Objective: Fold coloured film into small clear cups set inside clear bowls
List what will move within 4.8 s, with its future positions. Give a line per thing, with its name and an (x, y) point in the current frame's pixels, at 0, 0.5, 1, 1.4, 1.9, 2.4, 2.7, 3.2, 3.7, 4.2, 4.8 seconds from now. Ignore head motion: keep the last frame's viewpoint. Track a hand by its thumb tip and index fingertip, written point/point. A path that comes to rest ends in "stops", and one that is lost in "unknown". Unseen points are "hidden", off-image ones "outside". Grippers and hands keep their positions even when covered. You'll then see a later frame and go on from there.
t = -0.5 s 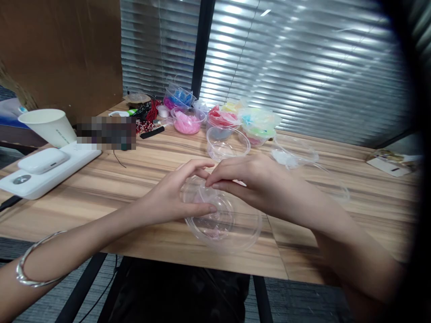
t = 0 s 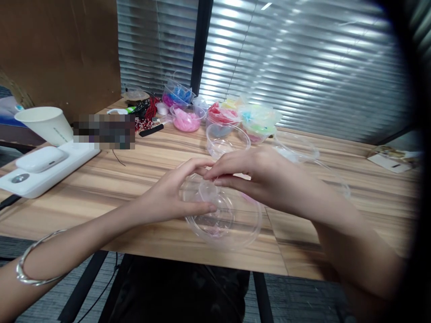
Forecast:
right hand: (216, 180)/(205, 180) (215, 183)/(203, 185) (220, 183)/(210, 190) (219, 185)/(203, 193) (220, 186)/(210, 197) (222, 186)/(200, 192) (223, 189)/(201, 191) (217, 188)/(207, 183) (221, 182)/(204, 177) (220, 187)/(198, 179) (219, 190)/(192, 182)

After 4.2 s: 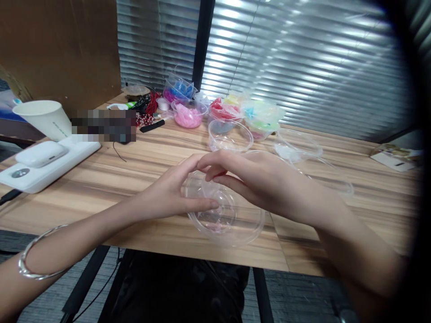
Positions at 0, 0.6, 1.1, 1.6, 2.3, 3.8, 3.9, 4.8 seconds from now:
small clear plastic bag: (209, 190) (210, 191) (209, 191) (209, 192) (206, 192) (209, 199) (209, 200) (198, 181)
clear bowl with pale purple beads: hidden hidden (410, 186) (410, 186) (410, 186) (340, 80) (306, 62) (148, 144)
left hand: (218, 206)/(220, 166) (217, 206)/(222, 162) (217, 207)/(222, 164) (217, 206)/(220, 165) (213, 203)/(216, 160) (212, 213)/(215, 185) (212, 216)/(217, 187) (207, 187)/(204, 163)
right hand: (223, 184)/(201, 175) (223, 186)/(195, 178) (223, 187)/(199, 179) (217, 185)/(201, 181) (215, 183)/(193, 181) (323, 104)/(345, 59) (287, 105)/(295, 58) (219, 216)/(216, 206)

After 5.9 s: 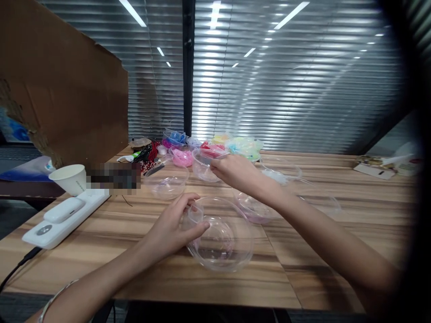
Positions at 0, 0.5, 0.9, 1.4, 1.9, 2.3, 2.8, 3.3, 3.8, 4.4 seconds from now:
clear plastic bowl: (210, 164) (141, 158) (153, 169) (161, 165) (163, 169) (202, 154) (234, 156) (272, 158) (315, 161) (315, 161)
left hand: (206, 223)/(201, 200) (208, 225)/(204, 203) (210, 228)/(206, 205) (210, 231)/(206, 208) (209, 229)/(206, 207) (209, 228)/(206, 207) (207, 225)/(204, 205) stops
right hand: (218, 168)/(217, 173) (167, 163)/(164, 163) (172, 166)/(171, 167) (184, 166)/(181, 165) (182, 167)/(183, 168) (229, 161)/(215, 152) unknown

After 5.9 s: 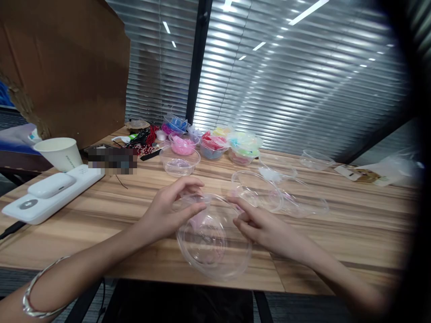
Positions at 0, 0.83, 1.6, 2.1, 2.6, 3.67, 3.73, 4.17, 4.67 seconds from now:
small clear plastic bag: (195, 206) (193, 196) (189, 192) (188, 191) (196, 200) (194, 203) (195, 203) (196, 205) (200, 216)
clear bowl with a few pink beads: (213, 236) (211, 209) (203, 226) (203, 226) (203, 226) (203, 226) (203, 226) (203, 226) (207, 241)
left hand: (204, 206)/(203, 186) (201, 206)/(195, 175) (203, 195)/(195, 176) (202, 194)/(194, 177) (204, 209)/(200, 173) (203, 208)/(201, 177) (203, 208)/(201, 177) (205, 211)/(204, 179) (210, 223)/(211, 193)
right hand: (234, 220)/(224, 198) (237, 201)/(230, 180) (205, 250)/(191, 246) (202, 237)/(205, 245) (212, 180)/(206, 185) (205, 193)/(179, 190) (205, 193)/(180, 190) (212, 191)/(191, 188) (289, 218)/(275, 200)

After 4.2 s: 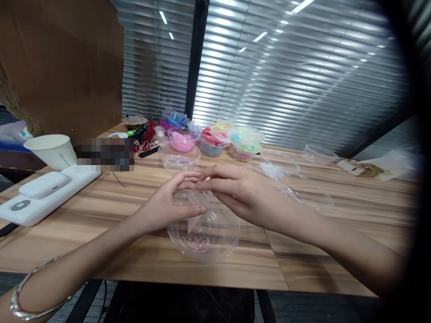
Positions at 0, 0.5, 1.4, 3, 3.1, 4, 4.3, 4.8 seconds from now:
small clear plastic bag: (197, 204) (200, 214) (201, 213) (198, 205) stops
clear bowl with a few pink beads: (203, 225) (209, 240) (210, 239) (207, 220) (208, 221) stops
clear bowl with bright pink beads: (258, 186) (258, 186) (212, 162) stops
clear bowl with pale pink beads: (306, 195) (306, 195) (250, 167) stops
left hand: (206, 210)/(204, 176) (211, 222)/(212, 191) (211, 218)/(211, 190) (203, 214)/(203, 177) (204, 214)/(204, 177) (206, 212)/(207, 178) (206, 210)/(206, 178) (206, 203)/(203, 178)
right hand: (213, 189)/(191, 187) (292, 215)/(278, 197) (232, 167)/(229, 152) (212, 230)/(194, 235) (213, 230)/(192, 236) (212, 233)/(201, 242) unknown

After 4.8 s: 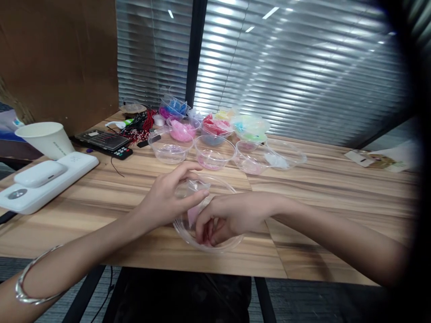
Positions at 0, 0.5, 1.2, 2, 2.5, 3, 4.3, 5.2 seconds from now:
left hand: (206, 193)/(203, 168) (206, 191)/(204, 169) (207, 194)/(204, 169) (212, 206)/(206, 161) (212, 207)/(205, 161) (213, 207)/(206, 162) (212, 205)/(207, 162) (210, 197)/(200, 155)
right hand: (214, 244)/(202, 250) (213, 246)/(209, 247) (212, 243)/(214, 246) (213, 180)/(206, 182) (214, 184)/(201, 182) (212, 188)/(204, 191) (212, 190)/(201, 197) (227, 177)/(211, 186)

